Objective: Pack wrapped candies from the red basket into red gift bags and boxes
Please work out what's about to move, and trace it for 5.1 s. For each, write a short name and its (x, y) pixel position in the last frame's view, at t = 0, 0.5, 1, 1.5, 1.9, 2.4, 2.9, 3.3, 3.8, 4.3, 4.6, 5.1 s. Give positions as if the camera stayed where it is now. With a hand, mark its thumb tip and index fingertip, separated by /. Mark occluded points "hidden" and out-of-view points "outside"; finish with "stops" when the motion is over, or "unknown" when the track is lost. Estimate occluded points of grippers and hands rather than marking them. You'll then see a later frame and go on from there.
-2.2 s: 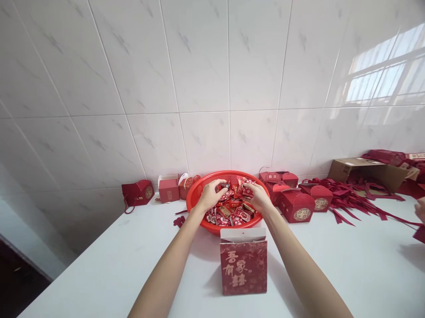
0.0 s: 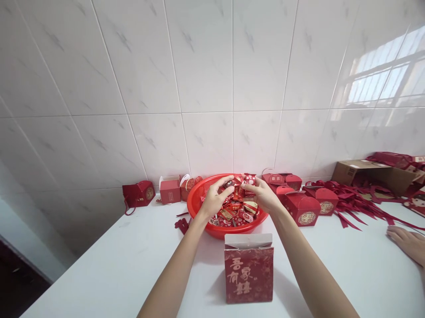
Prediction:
red gift bag with gold characters: (249, 271) (249, 271) (249, 271) (249, 271) (249, 271) (249, 271) (250, 271) (250, 270) (247, 261) stops
handful of red wrapped candies: (247, 185) (254, 178) (257, 180) (258, 182) (259, 183) (273, 181) (270, 193) (266, 197) (252, 205) (251, 203) (252, 204) (249, 209)
left hand: (233, 186)/(235, 177) (240, 187)/(237, 176) (247, 196)/(240, 179) (247, 200)/(242, 181) (248, 204)/(241, 180) (237, 222)/(235, 226) (244, 246)/(258, 253) (245, 260)/(251, 245) (241, 253)/(243, 237) (240, 252)/(246, 233) (238, 252)/(246, 226) (239, 253)/(246, 224)
right hand: (240, 185)/(241, 180) (247, 179)/(250, 177) (249, 183)/(253, 176) (249, 186)/(251, 177) (251, 187)/(253, 178) (265, 184)/(271, 178) (262, 202)/(270, 195) (259, 203)/(267, 197) (249, 211)/(249, 202) (245, 211)/(243, 201) (245, 213)/(244, 200) (245, 220)/(244, 210)

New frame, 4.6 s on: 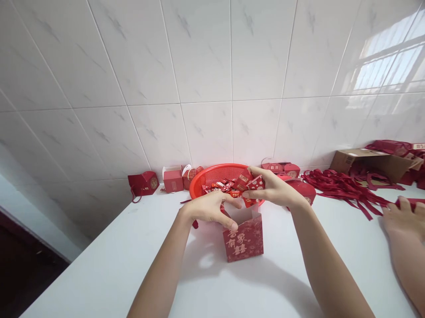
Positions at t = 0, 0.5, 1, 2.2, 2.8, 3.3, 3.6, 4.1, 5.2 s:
red gift bag with gold characters: (244, 237) (243, 236) (244, 236) (244, 235) (244, 235) (245, 236) (245, 236) (244, 235) (274, 186)
handful of red wrapped candies: (248, 187) (246, 192) (246, 202) (243, 218) (243, 218) (243, 218) (243, 218) hidden hidden
left hand: (236, 230)/(243, 208) (236, 230)/(243, 207) (238, 230)/(241, 212) (239, 231)/(244, 210) (238, 231)/(244, 209) (240, 231)/(244, 212) (239, 231)/(248, 212) (238, 226)/(249, 211) (227, 181)/(229, 162)
right hand: (242, 195)/(241, 185) (241, 201)/(241, 193) (244, 208)/(244, 205) (235, 192)/(241, 196) (238, 192)/(238, 194) (241, 205)/(238, 206) (246, 212)/(239, 217) (246, 206)/(242, 204) (285, 163)/(286, 165)

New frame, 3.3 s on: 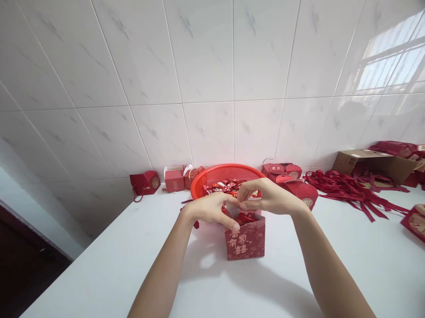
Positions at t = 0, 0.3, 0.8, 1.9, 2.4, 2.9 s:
red gift bag with gold characters: (246, 237) (246, 236) (245, 236) (276, 187) (297, 180) (309, 176)
left hand: (241, 232)/(245, 213) (240, 232)/(249, 213) (239, 226)/(250, 212) (228, 181)/(231, 162) (226, 181)/(230, 171) (228, 183)/(232, 177)
right hand: (242, 206)/(239, 207) (248, 212)/(240, 218) (247, 207)/(243, 205) (287, 163)/(288, 166) unknown

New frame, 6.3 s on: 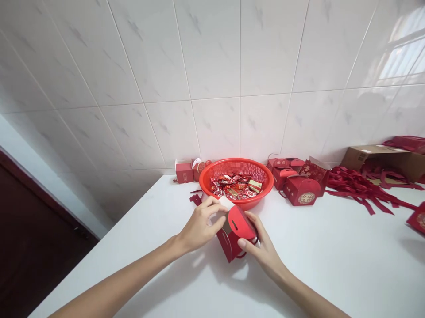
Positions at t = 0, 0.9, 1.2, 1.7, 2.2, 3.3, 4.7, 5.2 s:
red gift box with cord handles: (236, 233) (240, 240) (245, 236) (245, 238) (244, 235) (245, 231) stops
left hand: (224, 215)/(230, 216) (237, 249)/(240, 228) (237, 248)/(237, 244) (234, 251)/(240, 235) (228, 238)/(231, 215) (235, 197)/(233, 194) (231, 184)/(237, 177) (240, 177)/(240, 178)
right hand: (240, 238)/(242, 214) (237, 245)/(235, 243) (261, 222)/(260, 224) (257, 232)/(256, 205) (257, 223)/(258, 212) (271, 209)/(266, 210) (268, 210)/(264, 213) (267, 210)/(264, 213)

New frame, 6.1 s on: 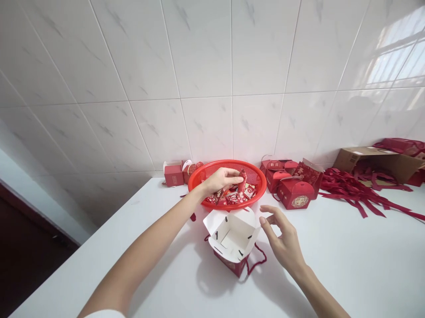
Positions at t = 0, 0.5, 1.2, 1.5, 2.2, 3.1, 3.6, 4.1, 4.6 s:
few red wrapped candies: (236, 184) (226, 230) (234, 241) stops
red candy packets with white print: hidden hidden hidden hidden hidden (225, 190) (231, 183) (257, 218) (252, 222)
left hand: (245, 179)/(245, 182) (245, 207)/(246, 211) (222, 186)/(227, 186) (224, 207)/(231, 202) (226, 181)/(227, 182) (218, 198)/(228, 191) (230, 182)/(230, 188) (258, 219)/(262, 224) (255, 228)/(254, 231)
right hand: (262, 217)/(260, 211) (260, 219)/(258, 212) (256, 225)/(252, 227) (257, 225)/(251, 228) (257, 225)/(250, 229) (257, 225)/(251, 231) (257, 224)/(251, 229) (261, 220)/(257, 223) (258, 224)/(258, 234)

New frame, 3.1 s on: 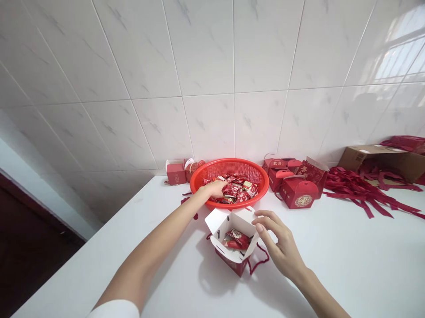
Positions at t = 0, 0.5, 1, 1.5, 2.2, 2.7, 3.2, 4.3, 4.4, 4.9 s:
red gift box with cord handles: (234, 242) (234, 242) (234, 242) (234, 242) (237, 244) (233, 242) (235, 249) (233, 258) (232, 259) (229, 258)
red candy packets with white print: (227, 189) (233, 181) (259, 218) (254, 222) (234, 244) (234, 244) (234, 244) hidden hidden hidden
left hand: (220, 197)/(229, 189) (232, 180)/(231, 186) (260, 218)/(264, 223) (257, 227)/(256, 231) (229, 227)/(236, 223) (213, 233)/(219, 213) (219, 253)/(231, 230) (224, 245)/(224, 240) (224, 246)/(231, 230) (222, 248)/(230, 242)
right hand: (259, 224)/(253, 230) (259, 224)/(253, 228) (263, 219)/(259, 222) (260, 223)/(260, 233) (249, 236)/(257, 251) (259, 239)/(252, 234) (248, 235)/(250, 214) (246, 243)/(246, 252) (245, 244)/(245, 252) (248, 229)/(248, 228)

